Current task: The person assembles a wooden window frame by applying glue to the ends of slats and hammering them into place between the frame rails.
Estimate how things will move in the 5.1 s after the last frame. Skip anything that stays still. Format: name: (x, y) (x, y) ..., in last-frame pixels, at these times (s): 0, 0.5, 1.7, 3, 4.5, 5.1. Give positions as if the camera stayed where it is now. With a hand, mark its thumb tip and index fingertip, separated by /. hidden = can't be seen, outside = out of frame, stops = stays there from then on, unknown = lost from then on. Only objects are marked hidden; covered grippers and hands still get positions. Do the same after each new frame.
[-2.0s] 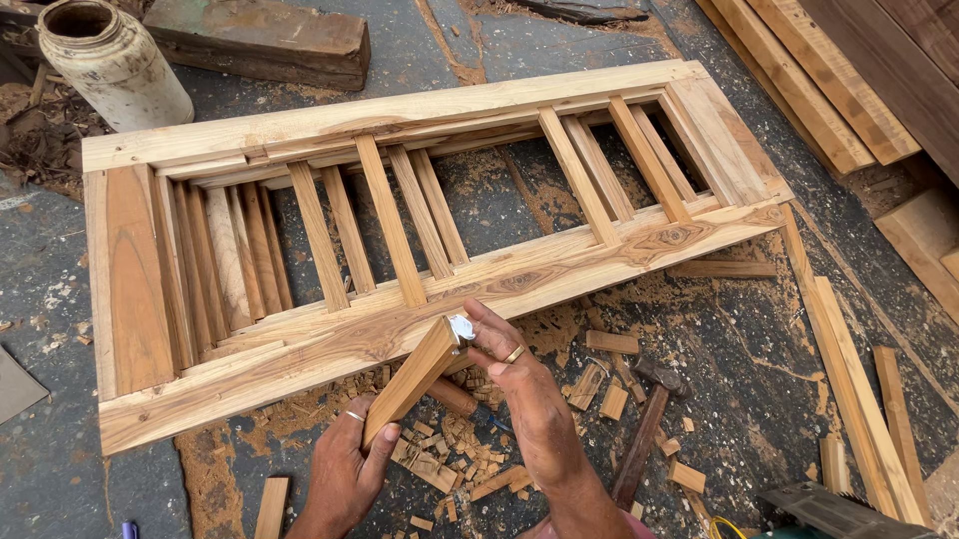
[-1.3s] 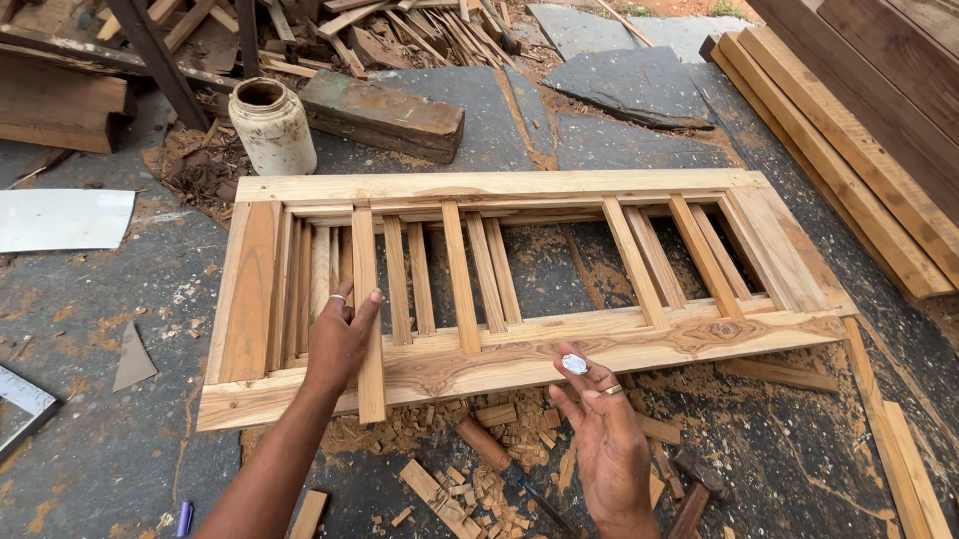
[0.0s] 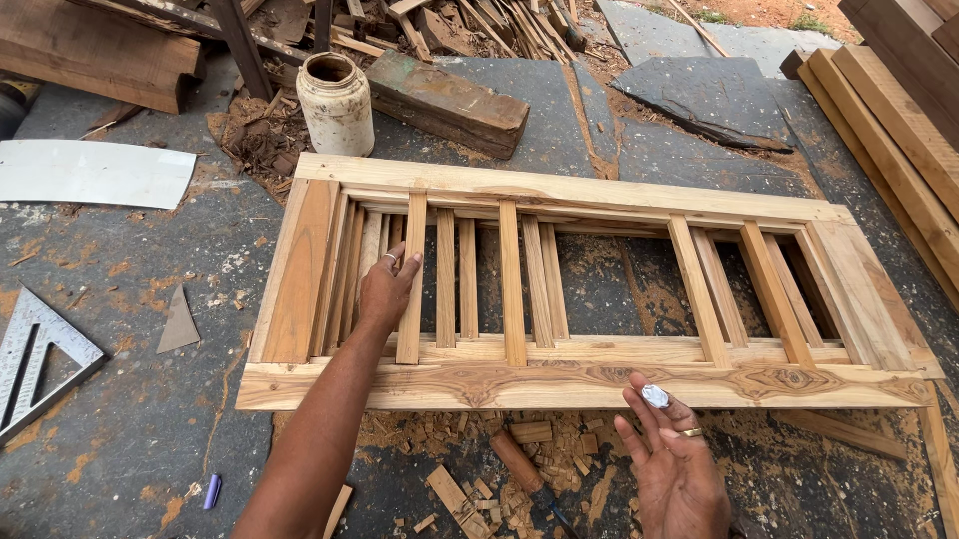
short wooden slat: (512, 283) (512, 283) (512, 283) (512, 283) (375, 381) (360, 410)
left hand: (418, 258)/(400, 249) (417, 252)/(403, 242) (433, 332)/(397, 289) (499, 268)/(468, 244) (345, 393)/(384, 399) (318, 401)/(363, 411)
right hand: (673, 430)/(653, 390) (663, 434)/(649, 396) (566, 404)/(579, 364) (583, 400)/(597, 357) outside outside

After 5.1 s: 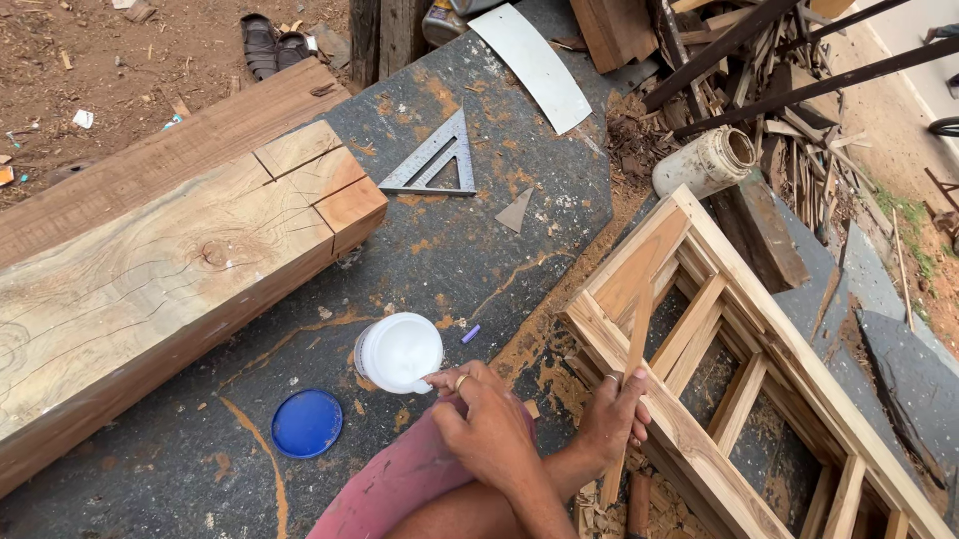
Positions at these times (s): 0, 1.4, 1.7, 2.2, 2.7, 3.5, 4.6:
short wooden slat: (629, 389) (563, 333) (563, 335) (565, 343) (585, 339) (685, 453) (684, 458)
left hand: (640, 369)/(642, 395) (573, 345)/(585, 351) (568, 342)/(586, 352) (565, 337)/(585, 351) (571, 343)/(600, 356) (674, 481)/(663, 455) (671, 483)/(660, 468)
right hand: (446, 409)/(435, 388) (582, 529)/(611, 487) (600, 516)/(617, 476) (599, 535)/(618, 492) (629, 538)/(627, 500) (849, 522)/(815, 445) outside/(832, 470)

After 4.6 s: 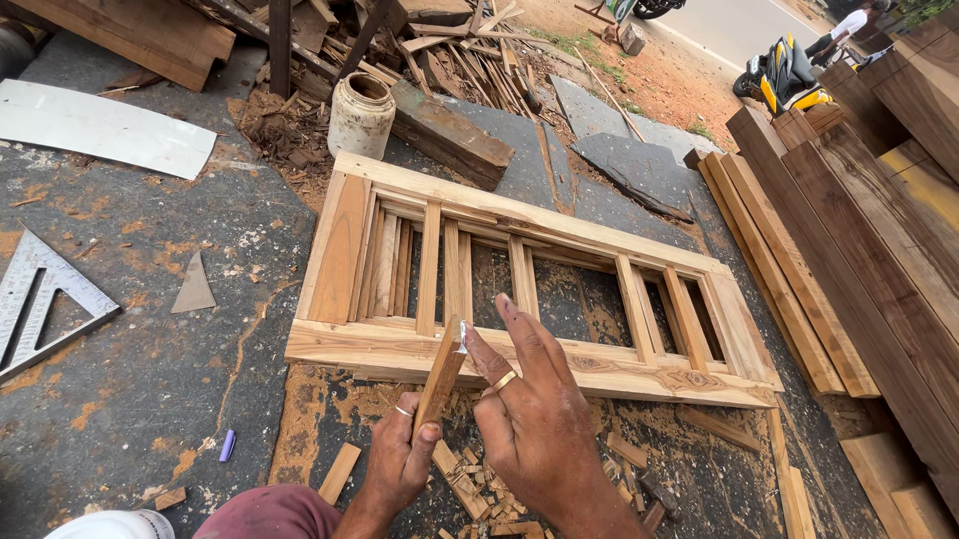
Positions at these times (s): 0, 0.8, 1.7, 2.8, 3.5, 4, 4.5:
short wooden slat: (429, 268) (429, 268) (429, 268) (429, 268) (355, 287) (285, 284) (285, 284)
short wooden slat: (436, 389) (419, 395) (483, 280) (479, 280) (436, 281) (379, 294) (379, 294)
short wooden slat: (634, 308) (634, 308) (634, 308) (634, 308) (605, 297) (582, 308) (584, 276)
short wooden slat: (685, 319) (685, 319) (685, 319) (685, 319) (645, 298) (596, 314) (596, 314)
long wooden window frame: (533, 290) (533, 290) (533, 290) (533, 290) (479, 287) (439, 298) (438, 304)
left hand: (433, 420)/(436, 407) (452, 394)/(414, 357) (520, 280)/(493, 254) (520, 274)/(493, 254) (502, 402)/(476, 361) (500, 371)/(469, 349) (578, 338)/(554, 334)
right hand: (496, 396)/(476, 334) (578, 408)/(579, 385) (599, 381)/(609, 361) (596, 383)/(605, 365) (618, 387)/(625, 377) (621, 386)/(626, 376) (628, 387)/(633, 375)

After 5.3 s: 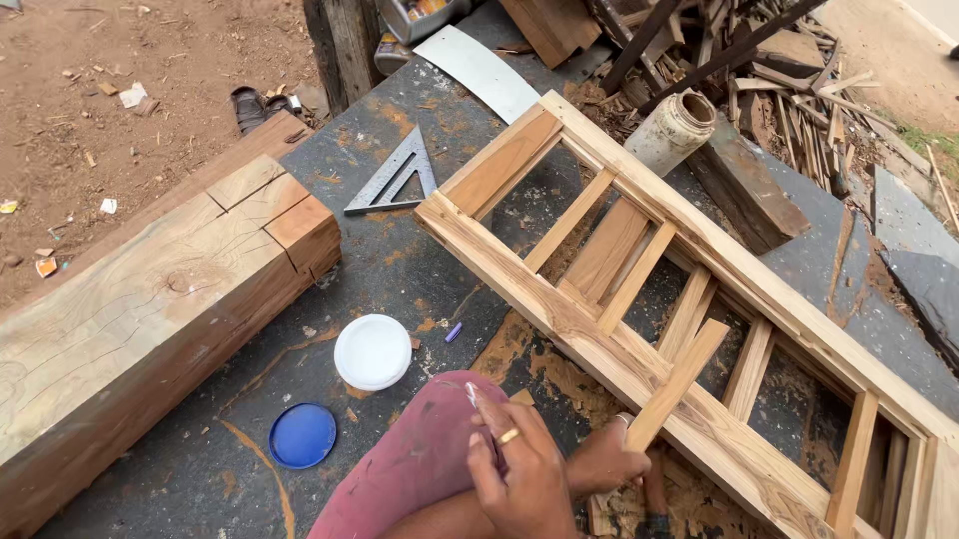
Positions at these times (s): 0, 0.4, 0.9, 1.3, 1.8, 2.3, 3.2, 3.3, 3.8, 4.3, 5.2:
short wooden slat: (676, 386) (661, 364) (640, 352) (583, 349) (558, 317) (558, 300) (557, 304) (558, 303) (649, 343) (678, 376) (682, 375)
left hand: (649, 463)/(641, 439) (663, 437)/(649, 430) (653, 424)/(645, 401) (595, 364)/(617, 380) (561, 339)/(581, 353) (569, 343)/(583, 353) (566, 342)/(580, 354) (567, 342)/(580, 353) (627, 420)/(636, 414) (648, 439)/(642, 429) (651, 437)/(638, 419)
right hand: (485, 442)/(484, 399) (400, 378)/(385, 340) (411, 374)/(402, 358) (420, 419)/(397, 394) (612, 493)/(618, 457) (596, 479)/(612, 448) (604, 492)/(615, 461) (601, 495)/(611, 463) (719, 413)/(721, 361) (740, 375)/(734, 323) (768, 437)/(752, 384)

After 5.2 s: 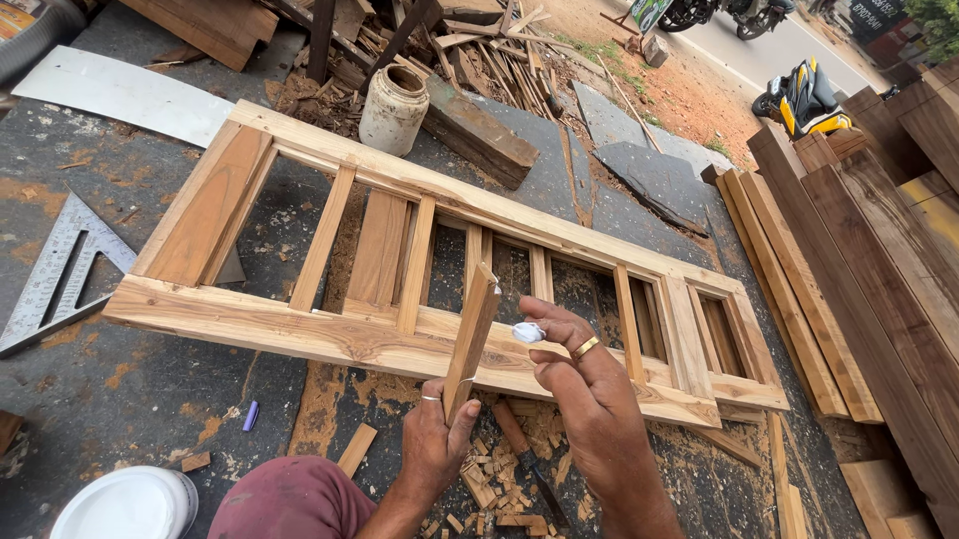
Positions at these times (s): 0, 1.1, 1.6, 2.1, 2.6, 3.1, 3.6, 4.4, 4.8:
short wooden slat: (469, 344) (466, 335) (495, 356) (494, 362) (492, 371) (478, 346) (554, 319) (573, 299) (569, 300)
left hand: (473, 399)/(458, 388) (474, 393)/(443, 380) (483, 415)/(497, 391) (482, 419)/(488, 395) (478, 425)/(477, 395) (469, 411)/(468, 391) (553, 325)/(537, 307) (576, 301)/(557, 294) (573, 304)/(555, 294)
right hand: (545, 370)/(519, 328) (492, 424)/(542, 365) (549, 355)/(585, 286) (564, 359)/(561, 295) (555, 366)/(553, 305) (625, 391)/(614, 345) (628, 414)/(629, 394) (657, 406)/(659, 386) (664, 411)/(664, 388)

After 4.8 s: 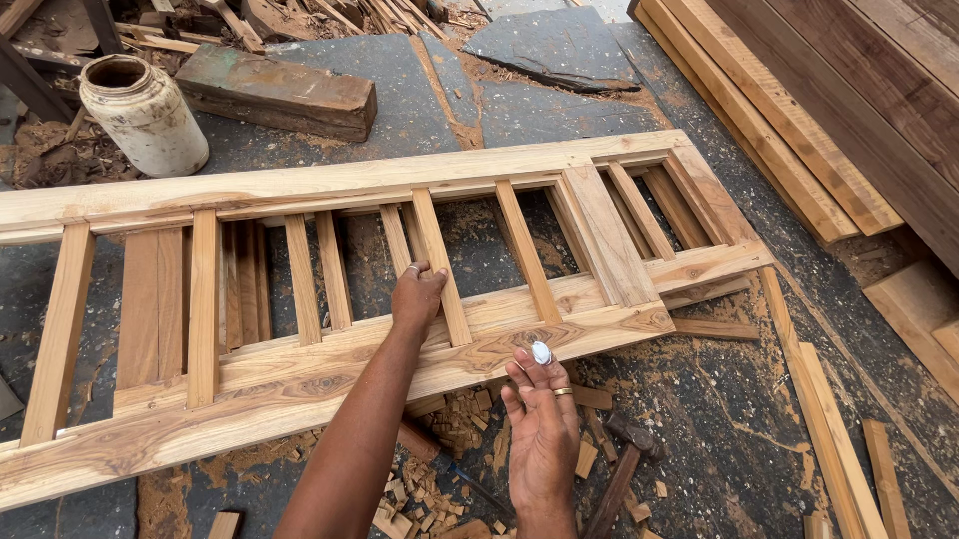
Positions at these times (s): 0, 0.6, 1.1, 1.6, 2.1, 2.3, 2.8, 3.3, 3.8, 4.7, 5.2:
short wooden slat: (527, 252) (527, 252) (527, 252) (483, 173) (107, 483) (50, 519) (56, 480) (76, 456) (78, 457) (113, 450) (121, 451)
left hand: (445, 269)/(427, 263) (442, 271)/(425, 265) (523, 270)/(486, 273) (521, 245)/(525, 244) (244, 474)/(238, 436) (198, 506)/(206, 466) (202, 491)/(199, 450) (192, 473)/(220, 441) (197, 467)/(222, 434) (175, 462)/(219, 429) (174, 458)/(218, 432)
right hand: (531, 387)/(536, 353) (582, 392)/(592, 357) (630, 397)/(640, 375) (605, 393)/(609, 364) (397, 475)/(388, 412) (328, 531)/(319, 466) (289, 534)/(288, 458) (310, 507)/(298, 451) (304, 527)/(292, 475) (314, 532)/(272, 470) (324, 529)/(270, 470)

